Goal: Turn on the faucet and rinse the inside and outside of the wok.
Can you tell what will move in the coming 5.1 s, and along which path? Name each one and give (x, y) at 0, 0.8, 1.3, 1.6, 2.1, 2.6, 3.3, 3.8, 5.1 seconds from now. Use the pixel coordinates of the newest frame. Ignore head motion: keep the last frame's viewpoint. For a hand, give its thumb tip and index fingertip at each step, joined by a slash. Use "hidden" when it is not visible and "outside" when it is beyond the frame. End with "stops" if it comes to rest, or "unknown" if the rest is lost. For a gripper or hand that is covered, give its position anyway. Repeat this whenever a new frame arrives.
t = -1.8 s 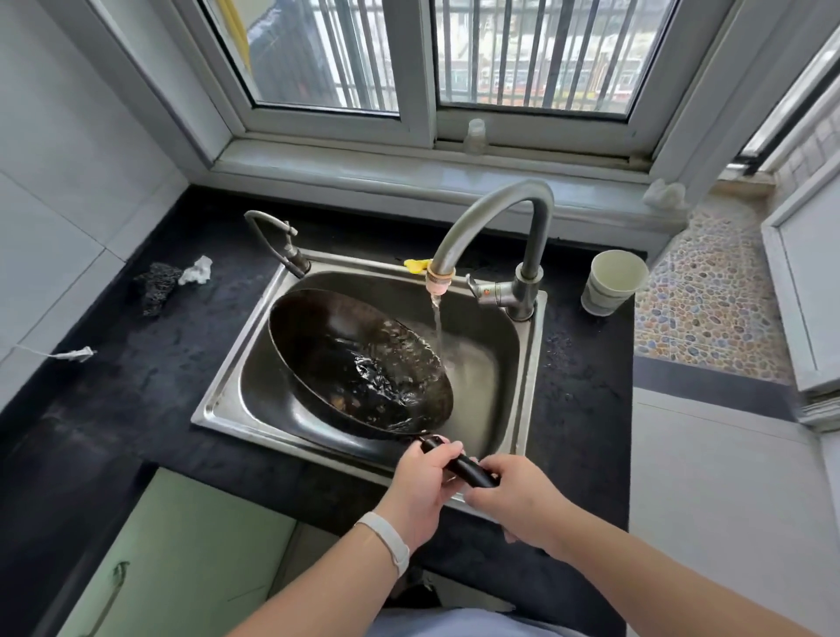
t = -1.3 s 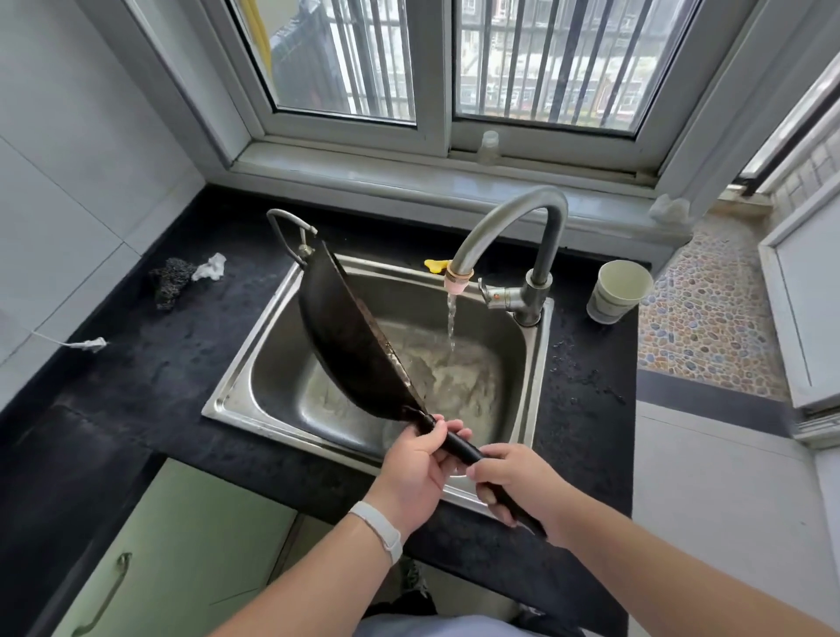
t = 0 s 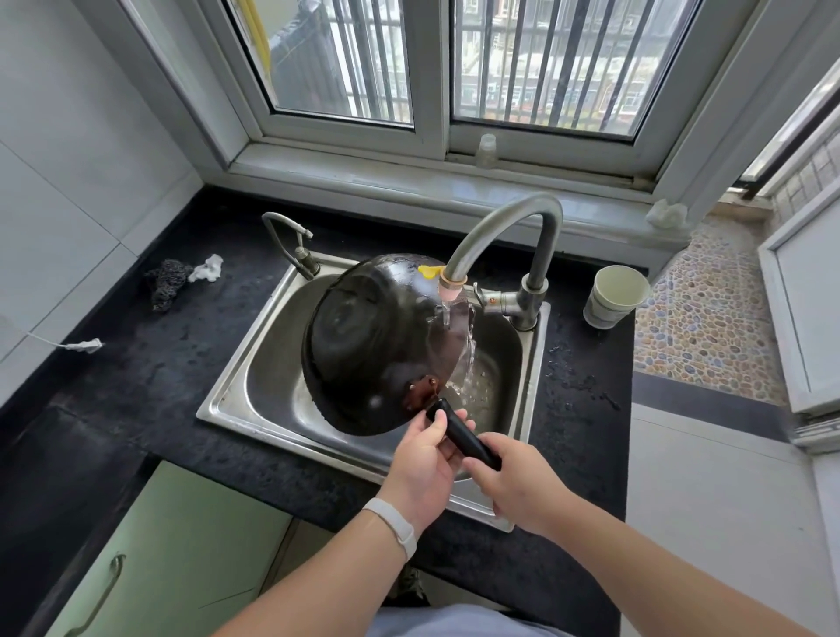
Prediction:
black wok with handle: (385, 344) (398, 381) (427, 404) (431, 400) (414, 371) (430, 357) (454, 361) (430, 349) (413, 363)
left hand: (443, 416)/(451, 405) (456, 444)/(464, 434) (488, 459)/(493, 453) (493, 458)/(499, 455) (478, 436)/(476, 444) (498, 439)/(480, 438) (511, 449)/(494, 437) (498, 426)/(479, 413) (497, 447)/(484, 433)
right hand: (468, 461)/(465, 456) (482, 492)/(473, 488) (507, 515)/(501, 523) (507, 514)/(497, 517) (466, 506)/(467, 487) (466, 503)/(466, 487) (496, 509)/(487, 498) (489, 493)/(478, 470) (491, 522)/(477, 466)

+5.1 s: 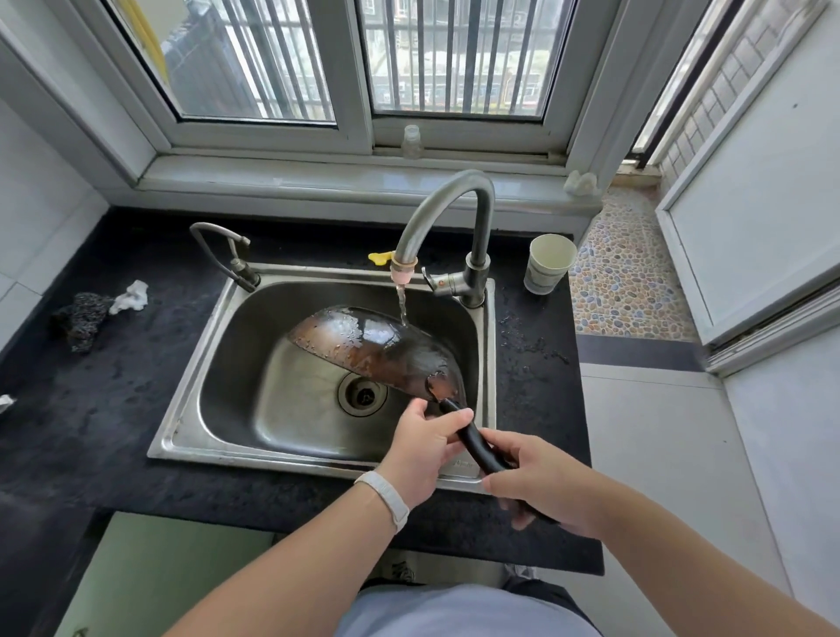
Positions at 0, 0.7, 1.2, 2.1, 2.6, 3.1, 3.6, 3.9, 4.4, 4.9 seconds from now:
black wok with handle: (378, 352) (357, 364) (372, 387) (375, 382) (416, 399) (444, 388) (444, 384) (438, 387) (425, 382) (416, 380)
left hand: (471, 416)/(456, 406) (439, 458)/(426, 433) (458, 477)/(441, 451) (427, 495)/(431, 478) (445, 525)/(453, 510) (450, 495)/(472, 492) (441, 497)/(459, 474) (417, 491)/(432, 474) (389, 474)/(409, 451) (370, 466)/(401, 440)
right hand: (478, 483)/(456, 436) (431, 521)/(439, 507) (460, 560)/(459, 534) (406, 599)/(405, 612) (405, 636)/outside (402, 589)/(405, 597) (388, 566)/(397, 565) (355, 551)/(376, 539) (315, 520)/(347, 508) (297, 506)/(342, 493)

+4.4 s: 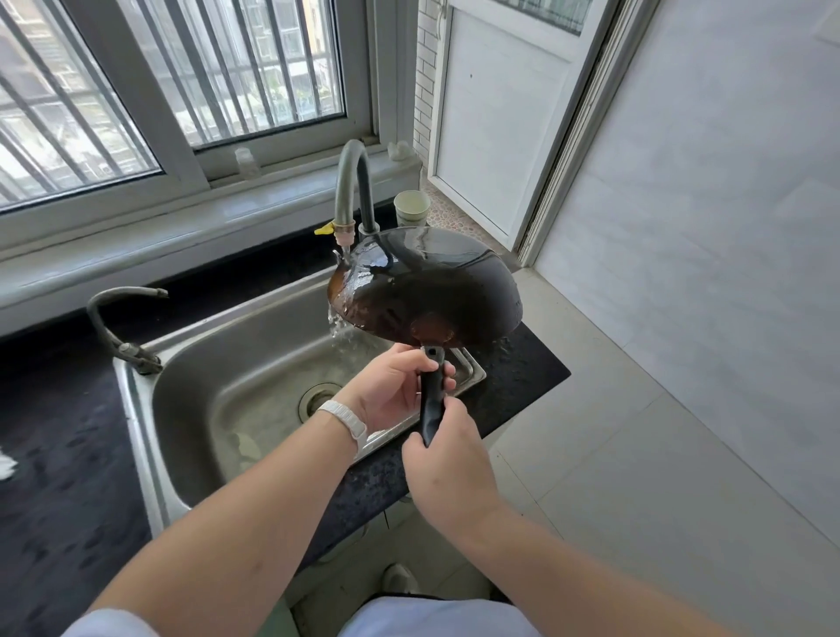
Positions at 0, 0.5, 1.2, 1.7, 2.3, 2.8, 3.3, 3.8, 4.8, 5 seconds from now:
black wok with handle: (424, 286) (419, 287) (405, 322) (344, 341) (302, 352) (322, 322) (340, 312) (350, 302) (310, 320) (310, 319)
left hand: (437, 370)/(436, 351) (423, 372)/(425, 349) (456, 400)/(456, 385) (418, 402)/(416, 384) (384, 393)/(392, 386) (398, 344)/(400, 344) (412, 317)/(412, 322) (421, 308)/(414, 314) (390, 325)/(375, 327) (383, 326)/(368, 329)
right hand: (415, 430)/(428, 409) (396, 430)/(417, 402) (457, 475)/(456, 455) (440, 472)/(430, 445) (417, 449)/(412, 436) (435, 376)/(427, 369) (453, 337)/(440, 335) (459, 319)/(450, 320) (374, 275)/(361, 263) (345, 263)/(341, 264)

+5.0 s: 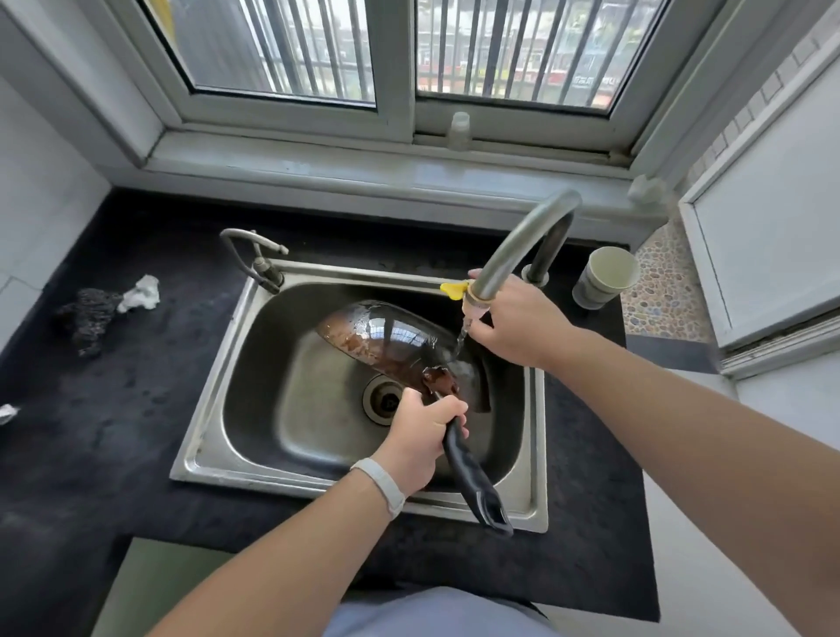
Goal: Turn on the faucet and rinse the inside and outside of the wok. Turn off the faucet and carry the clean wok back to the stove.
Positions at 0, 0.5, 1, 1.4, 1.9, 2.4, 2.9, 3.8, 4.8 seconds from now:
black wok with handle: (398, 349) (400, 351) (402, 353) (409, 347) (447, 347) (433, 374) (369, 405) (171, 493) outside
left hand: (463, 407)/(447, 399) (463, 412)/(444, 399) (464, 413)/(447, 402) (472, 407)/(454, 399) (517, 418)/(493, 412) (522, 435)/(500, 430) (477, 467)/(457, 456) (355, 591)/(356, 587) outside
right hand: (469, 317)/(469, 308) (492, 331)/(479, 296) (508, 339)/(486, 297) (480, 426)/(477, 422) (513, 475)/(513, 460) (540, 502)/(526, 491) (499, 540)/(474, 525) outside outside

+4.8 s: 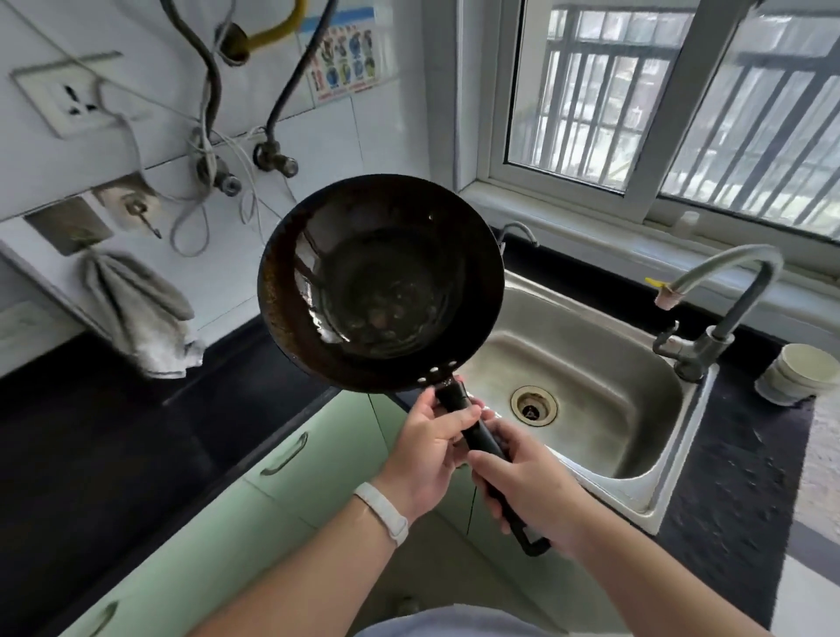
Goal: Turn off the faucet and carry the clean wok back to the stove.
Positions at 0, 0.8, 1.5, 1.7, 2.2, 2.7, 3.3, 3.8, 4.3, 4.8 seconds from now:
black wok with handle: (381, 284) (72, 507) hidden hidden hidden hidden hidden hidden hidden hidden
left hand: (479, 412)/(472, 381) (335, 570)/(312, 535) unknown
right hand: (468, 455)/(464, 442) outside/(342, 634) unknown

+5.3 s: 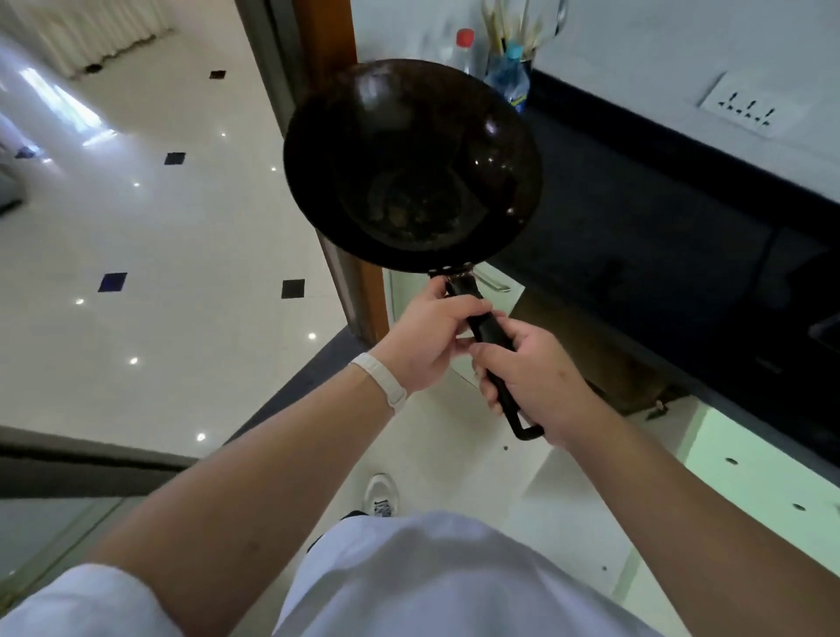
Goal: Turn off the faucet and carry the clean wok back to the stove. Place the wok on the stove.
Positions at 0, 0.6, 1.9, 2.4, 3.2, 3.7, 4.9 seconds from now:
black wok with handle: (412, 167) (555, 130) (714, 160) (719, 167) (725, 160) (725, 167) (710, 175)
left hand: (486, 306)/(481, 284) (571, 271)/(573, 257) (648, 239)/(664, 241) (647, 234)/(661, 240) (615, 212)/(628, 217) (560, 178)/(569, 173) (572, 121)/(578, 116)
right hand: (470, 348)/(462, 342) (543, 298)/(539, 298) (619, 235)/(619, 236) (617, 231)/(616, 231) (610, 215)/(636, 212) (587, 195)/(610, 173) (588, 157)/(613, 136)

